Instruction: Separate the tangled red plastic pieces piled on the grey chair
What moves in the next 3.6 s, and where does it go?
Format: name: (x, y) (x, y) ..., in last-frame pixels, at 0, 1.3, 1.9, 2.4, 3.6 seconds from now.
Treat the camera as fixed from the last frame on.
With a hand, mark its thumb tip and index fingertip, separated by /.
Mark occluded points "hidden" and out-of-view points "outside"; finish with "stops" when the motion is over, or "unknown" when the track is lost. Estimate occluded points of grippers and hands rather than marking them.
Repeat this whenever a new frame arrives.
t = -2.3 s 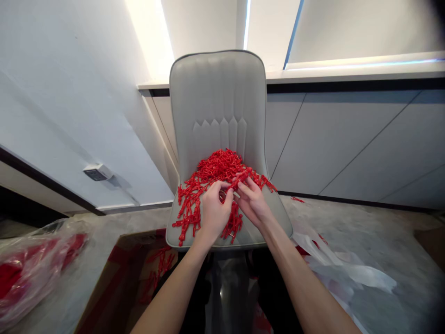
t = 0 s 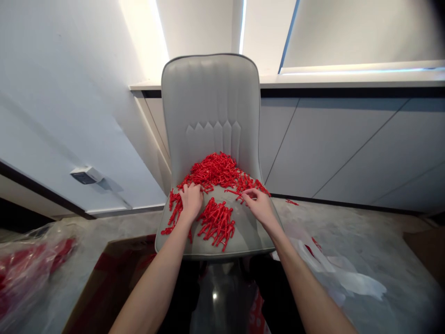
red plastic piece: (241, 196) (223, 193) (222, 190) (225, 196) (228, 202)
left hand: (200, 191)/(203, 191) (220, 194)/(224, 188) (216, 192)/(220, 189) (221, 197)/(224, 196) (227, 208)/(225, 211)
right hand: (243, 194)/(242, 195) (225, 193)/(223, 193) (227, 191)/(222, 188) (230, 195)/(226, 195) (232, 203)/(223, 196)

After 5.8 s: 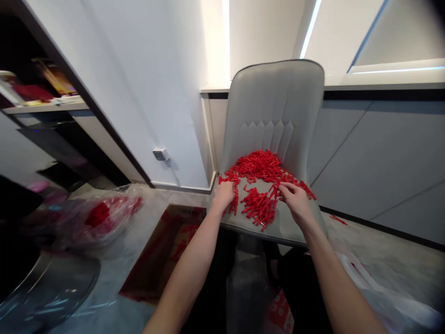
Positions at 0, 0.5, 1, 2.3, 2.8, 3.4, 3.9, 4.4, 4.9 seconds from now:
red plastic piece: (275, 191) (273, 193) (272, 193) (268, 188) (269, 188) (275, 180) (274, 180) (269, 179) (273, 180)
left hand: (233, 193)/(234, 192) (244, 182)/(245, 179) (241, 178)/(240, 177) (238, 180)/(238, 181) (229, 177)/(230, 175) (268, 182)/(266, 183) (262, 178)/(265, 180) (267, 184)/(272, 178) (269, 185)/(274, 177)
right hand: (279, 185)/(276, 184) (275, 187)/(275, 188) (274, 192)/(273, 190) (273, 185)/(268, 184) (274, 184)/(269, 184) (280, 178)/(277, 177) (281, 177)/(278, 175) (272, 179)/(273, 173) (279, 177)/(276, 173)

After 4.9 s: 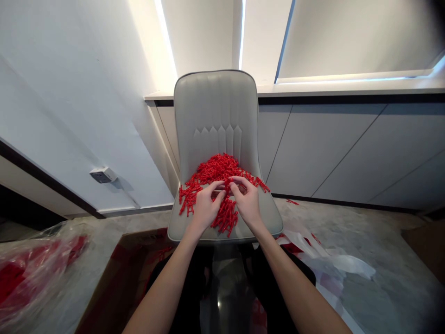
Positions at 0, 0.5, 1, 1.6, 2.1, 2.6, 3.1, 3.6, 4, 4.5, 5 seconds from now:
right hand: (231, 183)/(229, 179) (234, 182)/(231, 179) (235, 181)/(233, 178) (235, 182)/(234, 178) (236, 183)/(234, 176) (235, 184)/(231, 176) (232, 185)/(229, 179) (230, 187)/(231, 183) (232, 185)/(233, 185) (247, 178)/(244, 177) (247, 178)/(246, 177)

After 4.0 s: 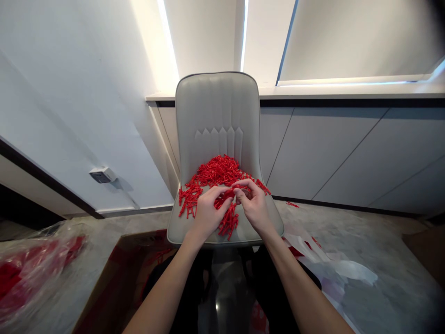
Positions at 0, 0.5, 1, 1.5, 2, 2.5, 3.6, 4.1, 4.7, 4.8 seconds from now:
left hand: (230, 198)/(233, 193) (226, 196)/(227, 190) (222, 194)/(226, 192) (223, 195)/(225, 196) (224, 196)/(226, 192) (219, 195)/(219, 197) (228, 196)/(228, 205) (227, 197)/(226, 205) (226, 195)/(225, 189) (225, 195)/(227, 191)
right hand: (234, 188)/(235, 188) (248, 181)/(246, 180) (249, 181)/(247, 180) (249, 181)/(247, 180) (252, 180)/(250, 179) (247, 181)/(246, 180) (228, 194)/(229, 188) (227, 191)/(230, 188) stops

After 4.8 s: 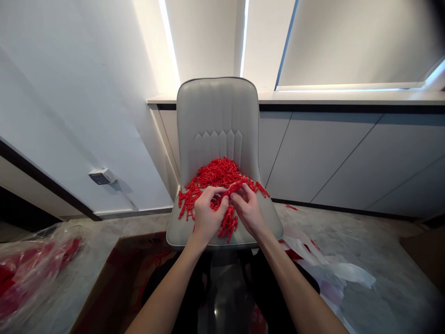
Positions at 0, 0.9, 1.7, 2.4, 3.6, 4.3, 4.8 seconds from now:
left hand: (226, 197)/(227, 193) (228, 196)/(227, 199) (232, 197)/(233, 187) (230, 194)/(231, 193) (231, 198)/(230, 202) (229, 199)/(232, 195) (226, 193)/(231, 197)
right hand: (231, 193)/(233, 191) (232, 190)/(234, 189) (233, 190)/(232, 195) (232, 189)/(233, 191) (231, 194)/(232, 189) (244, 189)/(245, 183) (246, 183)/(242, 182)

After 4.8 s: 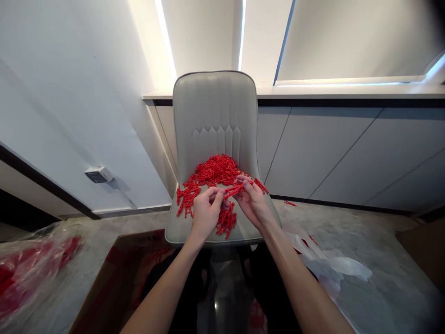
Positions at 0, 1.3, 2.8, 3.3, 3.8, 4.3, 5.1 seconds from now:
red plastic piece: (233, 190) (226, 188) (228, 190) (227, 192) (227, 193) (228, 198) (226, 192)
left hand: (223, 190)/(228, 194) (211, 186)/(217, 186) (224, 192)/(226, 190) (222, 192)/(225, 189) (221, 193)/(225, 190) (218, 194)/(228, 197) (223, 192)/(224, 192)
right hand: (243, 180)/(240, 178) (234, 190)/(230, 182) (231, 188)/(228, 185) (230, 189)/(228, 189) (231, 190)/(232, 194) (230, 192)/(231, 196) (230, 191)/(227, 188)

